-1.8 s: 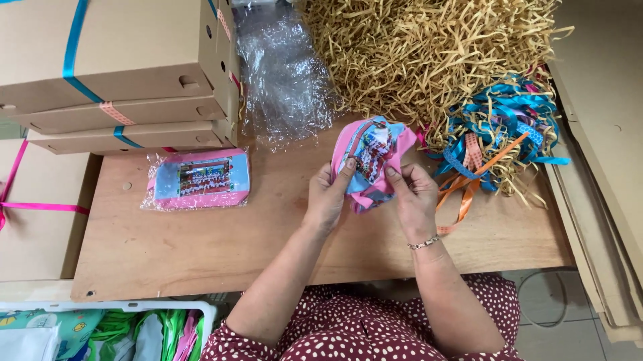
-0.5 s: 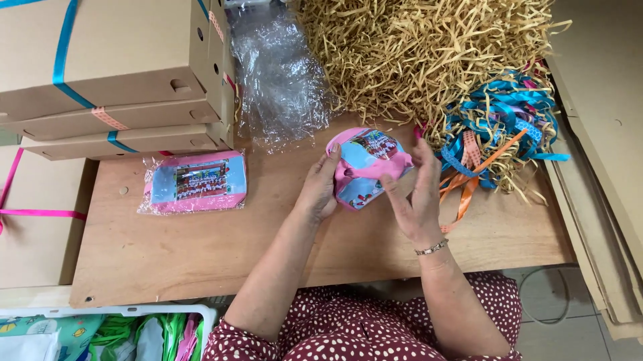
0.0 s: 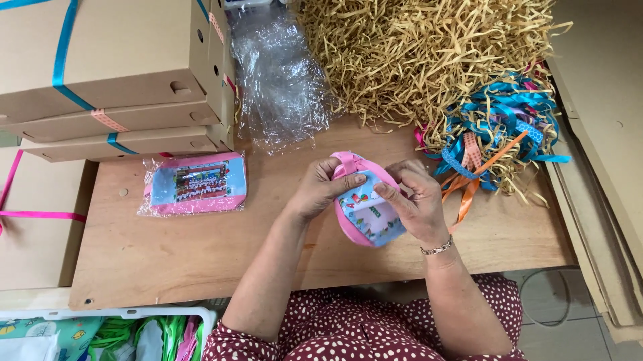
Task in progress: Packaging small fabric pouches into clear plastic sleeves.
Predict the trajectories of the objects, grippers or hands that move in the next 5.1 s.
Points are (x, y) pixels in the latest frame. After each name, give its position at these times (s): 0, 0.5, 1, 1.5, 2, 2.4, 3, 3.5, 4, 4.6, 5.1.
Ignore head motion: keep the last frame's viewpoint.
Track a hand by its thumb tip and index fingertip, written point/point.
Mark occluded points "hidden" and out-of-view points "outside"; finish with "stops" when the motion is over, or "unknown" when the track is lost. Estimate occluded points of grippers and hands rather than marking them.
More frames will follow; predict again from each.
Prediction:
pink and blue fabric pouch: (369, 201) (371, 199) (365, 206) (370, 199) (375, 215) (377, 213) (385, 207) (363, 215) (384, 203) (381, 190) (377, 195)
left hand: (373, 178)/(361, 178) (384, 188)/(373, 177) (377, 177)/(366, 173) (389, 192)/(379, 184) (380, 199)/(375, 192) (375, 190)/(373, 181) (384, 199)/(391, 191) (375, 167)/(369, 182) (387, 185)/(354, 186) (369, 190)/(348, 171) (364, 197)/(363, 179)
right hand: (374, 181)/(380, 189) (410, 164)/(403, 201) (393, 182)/(394, 204) (406, 171)/(382, 161) (387, 180)/(374, 189) (390, 181)/(385, 186) (397, 171)/(396, 181) (362, 196)/(364, 185) (408, 169)/(403, 180) (401, 167)/(433, 150) (389, 177)/(393, 171)

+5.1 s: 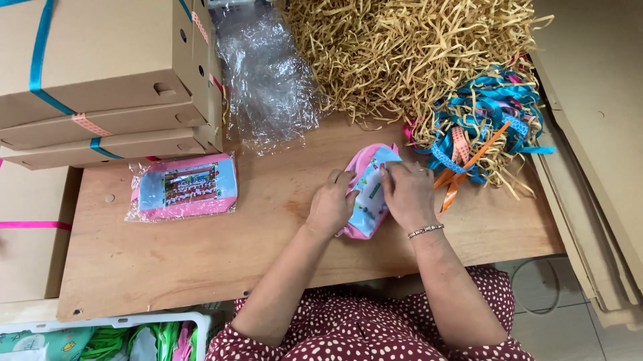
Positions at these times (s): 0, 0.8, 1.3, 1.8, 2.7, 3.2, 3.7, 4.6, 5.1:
pink and blue fabric pouch: (369, 192) (350, 199) (352, 203) (373, 208) (375, 212) (362, 200) (353, 203) (375, 187) (350, 201)
left hand: (355, 194)/(354, 176) (371, 218)/(341, 179) (368, 208)/(321, 161) (373, 201)/(352, 174) (365, 198)/(343, 191) (341, 181)/(340, 184) (357, 198)/(352, 197) (368, 209)/(375, 211) (343, 208)/(322, 182)
right hand: (379, 174)/(384, 167) (375, 216)/(388, 210) (359, 177)/(364, 166) (367, 186)/(385, 179) (391, 164)/(393, 173) (398, 171)/(405, 180) (377, 174)/(383, 185) (394, 202)/(390, 172) (366, 213)/(375, 215)

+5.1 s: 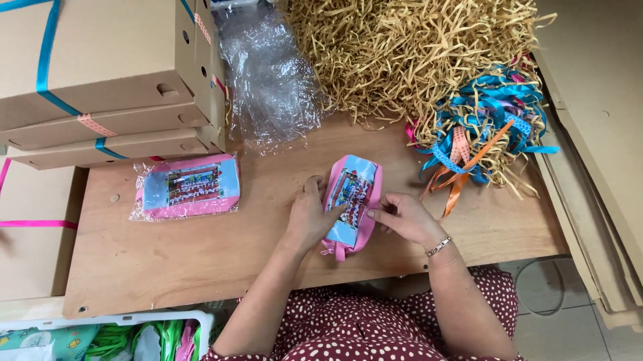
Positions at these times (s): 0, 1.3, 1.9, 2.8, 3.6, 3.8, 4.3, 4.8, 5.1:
left hand: (345, 208)/(324, 182) (330, 183)/(328, 184) (313, 178)/(304, 179) (350, 208)/(337, 177) (354, 217)/(333, 180) (338, 211)/(326, 177) (374, 237)/(350, 200) (373, 238)/(330, 191) (368, 217)/(323, 176)
right hand: (368, 213)/(377, 215) (403, 177)/(401, 185) (385, 184)/(391, 191) (367, 190)/(374, 170) (365, 200)/(362, 179) stops

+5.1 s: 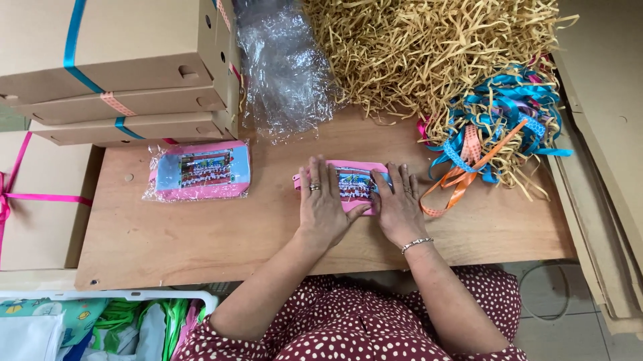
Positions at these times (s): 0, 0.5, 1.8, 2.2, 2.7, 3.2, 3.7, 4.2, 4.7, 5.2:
clear plastic sleeve: hidden hidden hidden hidden (289, 82) (302, 162) (336, 166) (346, 178) (359, 190) (349, 185)
left hand: (373, 210)/(331, 167) (359, 210)/(337, 170) (291, 142)/(265, 131) (293, 142)/(269, 129) (277, 122)/(272, 125) (292, 132)/(278, 126) (290, 129)/(287, 125) (300, 149)/(298, 140) (298, 174)/(292, 149) (289, 162)/(270, 138)
right hand: (372, 196)/(374, 172) (369, 195)/(370, 172) (348, 165)/(358, 144) (317, 150)/(314, 129) (319, 127)/(316, 126) (332, 204)/(328, 203) (396, 208)/(386, 201) (445, 192)/(413, 194) (421, 223)/(428, 200) (425, 205)/(425, 198)

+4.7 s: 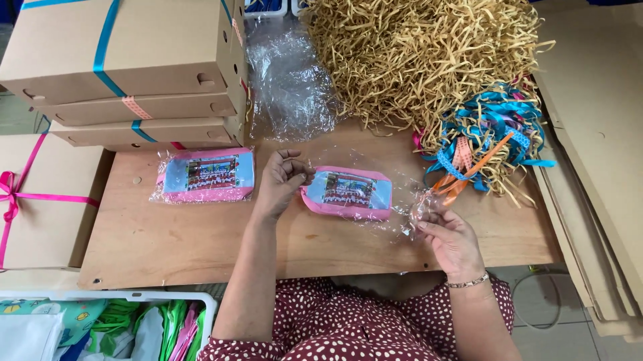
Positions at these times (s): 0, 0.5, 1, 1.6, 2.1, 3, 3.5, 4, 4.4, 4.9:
pink and blue fabric pouch: (347, 193) (347, 193) (347, 193) (347, 193) (346, 191) (402, 180) (384, 213) (380, 214) (383, 219) (385, 211)
clear plastic sleeve: (362, 193) (353, 186) (348, 183) (346, 179) (319, 166) (275, 85) (305, 159) (310, 163) (308, 157) (305, 140)
left hand: (304, 177)/(299, 153) (296, 164)/(280, 142) (361, 209)/(361, 209) (368, 244)/(364, 201) (307, 176)/(310, 175) (287, 144)/(299, 121) (345, 172)/(347, 166) (354, 178)/(353, 157) (371, 190)/(374, 170) (369, 194)/(364, 166)
right hand: (420, 225)/(427, 203) (425, 204)/(424, 198) (372, 207)/(376, 197) (377, 195)/(377, 199) (361, 195)/(373, 161) (413, 187)/(420, 172) (391, 210)/(398, 189) (387, 212)/(393, 187) (385, 215)/(384, 189) (396, 204)/(392, 185)

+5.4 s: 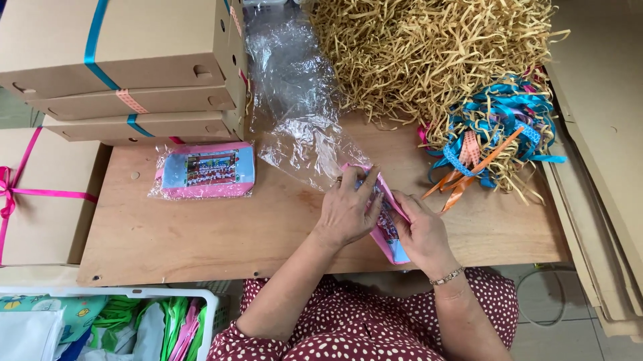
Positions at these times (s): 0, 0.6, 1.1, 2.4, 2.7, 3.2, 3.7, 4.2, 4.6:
pink and blue fabric pouch: (386, 214) (387, 208) (386, 210) (382, 210) (379, 212) (378, 214) (380, 211) (383, 208) (384, 201)
clear plastic sleeve: (309, 152) (303, 137) (309, 147) (334, 110) (329, 114) (335, 125) (347, 141) (359, 150) (364, 168)
left hand: (381, 196)/(380, 167) (374, 191)/(373, 170) (388, 201)/(380, 166) (348, 175)/(312, 162) (338, 171)/(345, 181) (329, 166)/(336, 176) (338, 177)/(341, 180) (354, 198)/(356, 182) (359, 186)/(359, 184)
right hand: (392, 211)/(389, 192) (395, 205)/(391, 184) (398, 210)/(394, 190) (400, 205)/(392, 176) (398, 203)/(392, 174) (396, 205)/(390, 175) (400, 203)/(396, 173) (404, 204)/(403, 173) (403, 197)/(406, 167)

